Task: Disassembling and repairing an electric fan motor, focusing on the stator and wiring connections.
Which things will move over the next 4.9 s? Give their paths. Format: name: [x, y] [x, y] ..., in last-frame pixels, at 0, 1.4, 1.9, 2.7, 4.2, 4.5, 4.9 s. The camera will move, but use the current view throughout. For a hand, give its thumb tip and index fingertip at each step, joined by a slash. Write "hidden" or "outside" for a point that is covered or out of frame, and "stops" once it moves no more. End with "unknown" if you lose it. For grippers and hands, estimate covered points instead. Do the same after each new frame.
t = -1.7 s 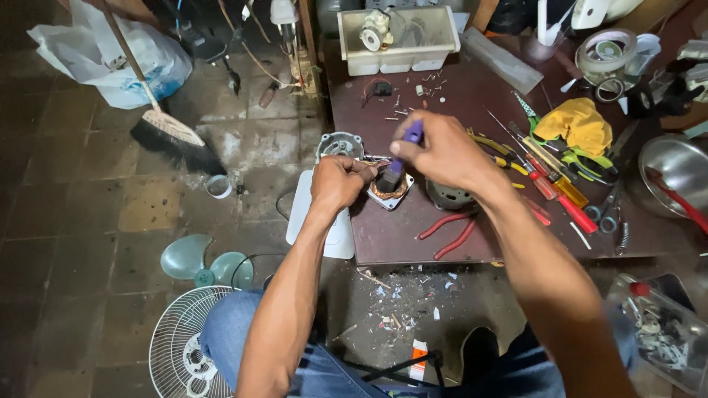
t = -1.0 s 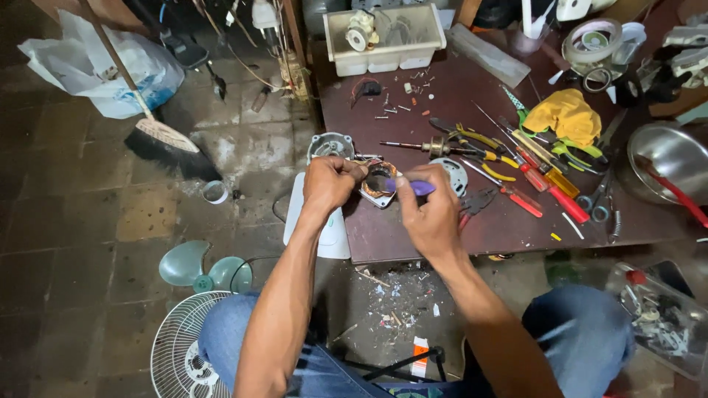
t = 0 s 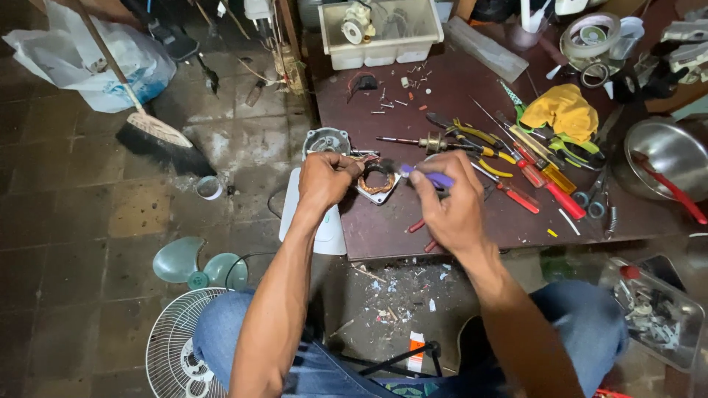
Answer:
purple-handled paintbrush: [418, 175] [453, 131] stops
left hand: [359, 169]/[359, 167] [355, 175]/[356, 168] [342, 167]/[348, 165] [355, 170]/[356, 163] [340, 169]/[335, 155] [340, 168]/[346, 163] [390, 197]/[426, 210]
right hand: [418, 173]/[420, 170] [379, 161]/[377, 157] [357, 202]/[364, 149] [362, 198]/[370, 148] [392, 157]/[389, 149] [422, 161]/[406, 148] [391, 236]/[379, 207]

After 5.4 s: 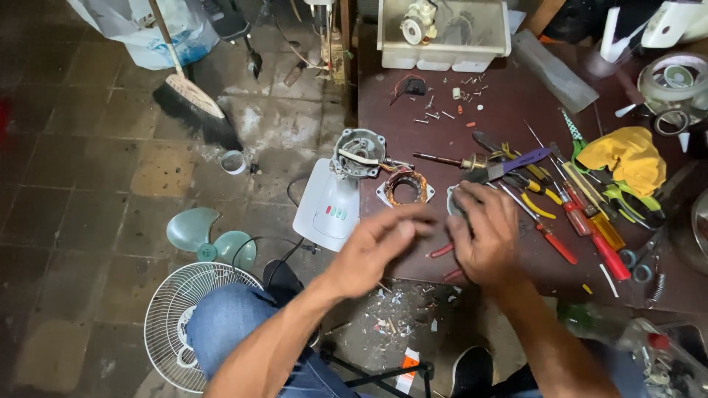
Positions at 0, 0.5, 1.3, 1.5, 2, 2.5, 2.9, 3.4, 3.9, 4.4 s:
copper-wound motor stator: [406, 189] [402, 191] [403, 191] [405, 191] [406, 191] [404, 192] [394, 199] [395, 185] hidden hidden
left hand: [411, 226]/[437, 209] [380, 196]/[378, 182] [381, 186]/[380, 177] [381, 183]/[380, 176] [387, 187]/[383, 178] [383, 189]/[382, 180] [384, 192]/[383, 182] [384, 196]/[389, 174] [376, 197]/[388, 177] [374, 206]/[386, 184]
right hand: [450, 217]/[454, 193] [417, 187]/[414, 174] [418, 181]/[414, 168] [420, 181]/[415, 166] [424, 181]/[416, 167] [420, 181]/[414, 168] [393, 183]/[393, 177] [385, 183]/[393, 193] [386, 183]/[394, 194] [379, 188]/[392, 190]

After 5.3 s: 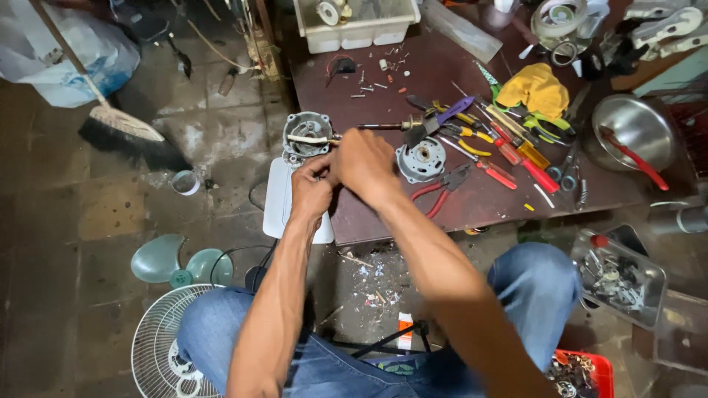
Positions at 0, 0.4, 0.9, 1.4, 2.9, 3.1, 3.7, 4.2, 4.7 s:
yellow-handled pliers: [468, 139] [468, 139] [468, 139] [479, 135] [374, 144] [373, 142] [471, 144] [484, 154] [484, 154]
left hand: [345, 174]/[342, 153] [346, 167]/[341, 151] [348, 161]/[342, 148] [342, 160]/[340, 148] [334, 156]/[336, 148] [329, 159]/[336, 152] [372, 184]/[339, 144] [381, 181]/[349, 143] [377, 168]/[342, 140]
right hand: [340, 167]/[342, 163] [479, 156]/[480, 152] [475, 163]/[475, 157] [485, 146]/[493, 128] [339, 162]/[375, 149] [336, 151]/[375, 144] [465, 153]/[477, 136] [408, 189]/[412, 175] [385, 219]/[382, 216]

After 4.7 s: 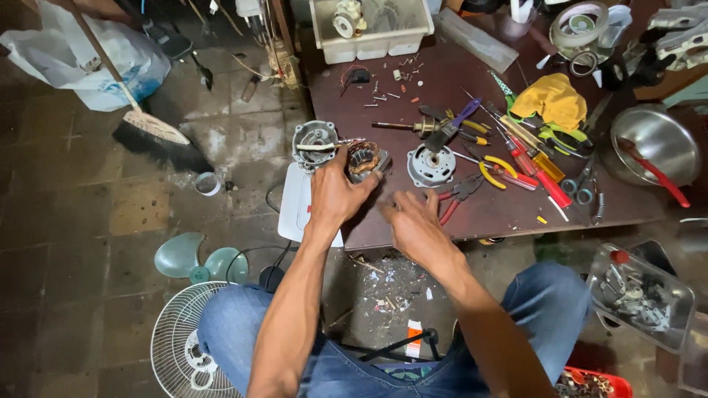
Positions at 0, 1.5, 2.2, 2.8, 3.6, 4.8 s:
copper-wound motor stator: [365, 160] [369, 168] [354, 173] [358, 170] [397, 214] [408, 209]
grey cast motor housing with white cable: [315, 143] [315, 143] [315, 143] [321, 143] [347, 192] [358, 211]
white fan base with stand: [303, 205] [303, 205] [311, 210] [311, 209] [297, 218] [341, 298]
red-handled cutting pliers: [452, 198] hidden [463, 186] stops
left hand: [381, 176]/[349, 148] [388, 192]/[350, 150] [300, 180]/[280, 158] [317, 174]/[305, 155] [321, 213]/[313, 191] [337, 253]/[313, 243]
right hand: [390, 226]/[386, 223] [418, 193]/[438, 169] [347, 186]/[348, 152] [349, 190]/[350, 154] [388, 231]/[386, 203] [395, 227]/[394, 194]

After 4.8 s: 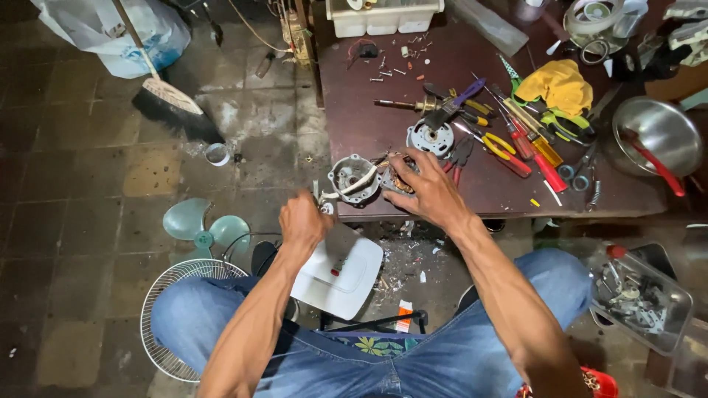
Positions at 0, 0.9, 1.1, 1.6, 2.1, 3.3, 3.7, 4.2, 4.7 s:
copper-wound motor stator: [399, 177] [409, 184] [411, 185] [413, 184] [409, 181] [416, 180] [415, 179] [420, 182] [421, 176]
grey cast motor housing with white cable: [354, 179] [370, 201] [372, 204] [375, 211] [377, 213] [378, 211] [378, 211] [381, 206] [373, 207]
white fan base with stand: [335, 271] [394, 275] [428, 262] [419, 246] [416, 253] [415, 256] [409, 244] stops
left hand: [331, 219]/[309, 208] [402, 264]/[370, 259] [422, 253]/[390, 249] [415, 251]/[382, 244] [426, 256]/[392, 253] [430, 266]/[399, 241] [411, 236]/[404, 227] [388, 256]/[366, 254] [371, 243]/[362, 183]
right hand: [386, 194]/[387, 161] [399, 204]/[398, 173] [402, 203]/[401, 176] [408, 205]/[397, 178] [406, 206]/[393, 178] [408, 200]/[400, 170] [408, 201]/[396, 170] [413, 204]/[398, 167] [411, 200]/[401, 165]

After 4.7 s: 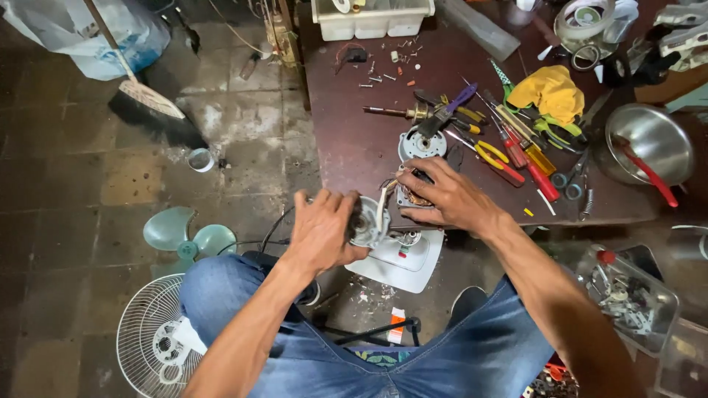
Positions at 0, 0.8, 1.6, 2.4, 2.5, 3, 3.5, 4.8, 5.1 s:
grey cast motor housing with white cable: [365, 222] [365, 206] [360, 205] [360, 205] [360, 205] [360, 205] [360, 205] hidden hidden
left hand: [364, 259]/[353, 197] [358, 237]/[348, 185] [404, 236]/[397, 239] [395, 239]/[394, 243] [396, 237]/[396, 241] [399, 246]/[394, 243] [403, 272]/[388, 257] [393, 176]/[398, 167] [405, 182]/[404, 155]
right hand: [404, 214]/[394, 179] [393, 209]/[393, 179] [393, 208]/[395, 180] [396, 211]/[394, 182] [396, 211]/[395, 182] [396, 211]/[391, 176] [394, 214]/[390, 167] [422, 205]/[412, 158] [411, 208]/[414, 158]

